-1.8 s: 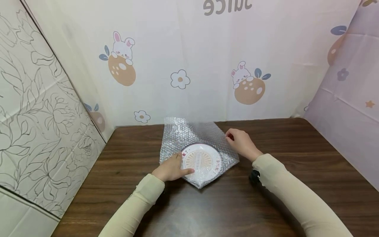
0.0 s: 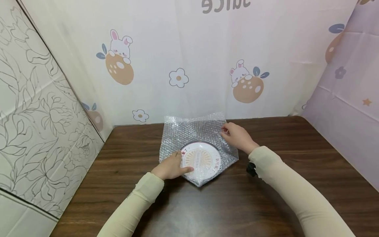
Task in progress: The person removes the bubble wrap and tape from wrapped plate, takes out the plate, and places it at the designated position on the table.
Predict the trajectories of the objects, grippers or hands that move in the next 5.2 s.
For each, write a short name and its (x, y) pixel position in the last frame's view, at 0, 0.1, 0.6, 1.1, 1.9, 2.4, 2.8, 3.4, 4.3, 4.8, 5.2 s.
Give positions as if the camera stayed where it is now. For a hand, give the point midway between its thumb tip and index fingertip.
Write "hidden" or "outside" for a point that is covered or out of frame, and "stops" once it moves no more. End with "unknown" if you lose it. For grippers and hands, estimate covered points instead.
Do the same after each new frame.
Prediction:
right hand: (226, 133) (224, 134) (219, 143) (218, 144) (218, 144) (217, 143) (215, 149) (215, 153) (215, 154) (216, 153) (218, 149)

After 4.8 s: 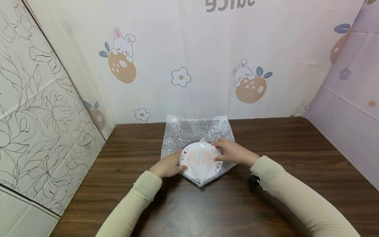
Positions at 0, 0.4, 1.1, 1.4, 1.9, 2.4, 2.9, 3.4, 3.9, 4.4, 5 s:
clear bubble wrap sheet: (200, 147) (200, 147) (200, 147) (200, 148) (200, 148) (200, 148) (201, 151) (202, 155) stops
right hand: (218, 153) (221, 149) (229, 148) (232, 149) (239, 152) (242, 158) (240, 173) (237, 181) (238, 183) (239, 182) (237, 175)

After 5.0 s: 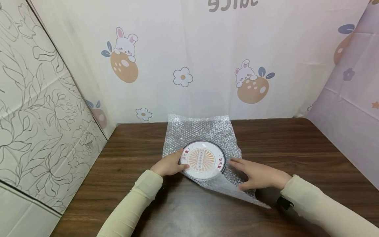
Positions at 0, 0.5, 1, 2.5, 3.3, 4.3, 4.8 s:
right hand: (238, 175) (233, 159) (231, 163) unknown

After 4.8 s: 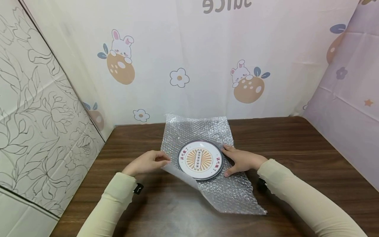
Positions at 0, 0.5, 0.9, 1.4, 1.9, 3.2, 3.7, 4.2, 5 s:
left hand: (175, 164) (178, 172) (181, 177) (183, 180) (183, 176) unknown

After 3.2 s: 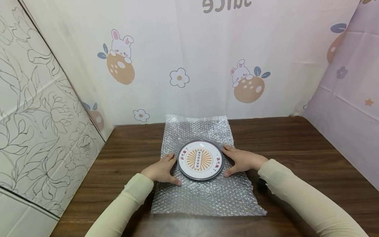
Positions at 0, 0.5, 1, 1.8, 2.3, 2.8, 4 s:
white plate with orange sunburst: (200, 160) (200, 160) (200, 160) (200, 161) (200, 160) (201, 160) (227, 144)
right hand: (229, 162) (228, 159) (225, 148) (223, 150) (223, 151) (224, 150) (252, 137)

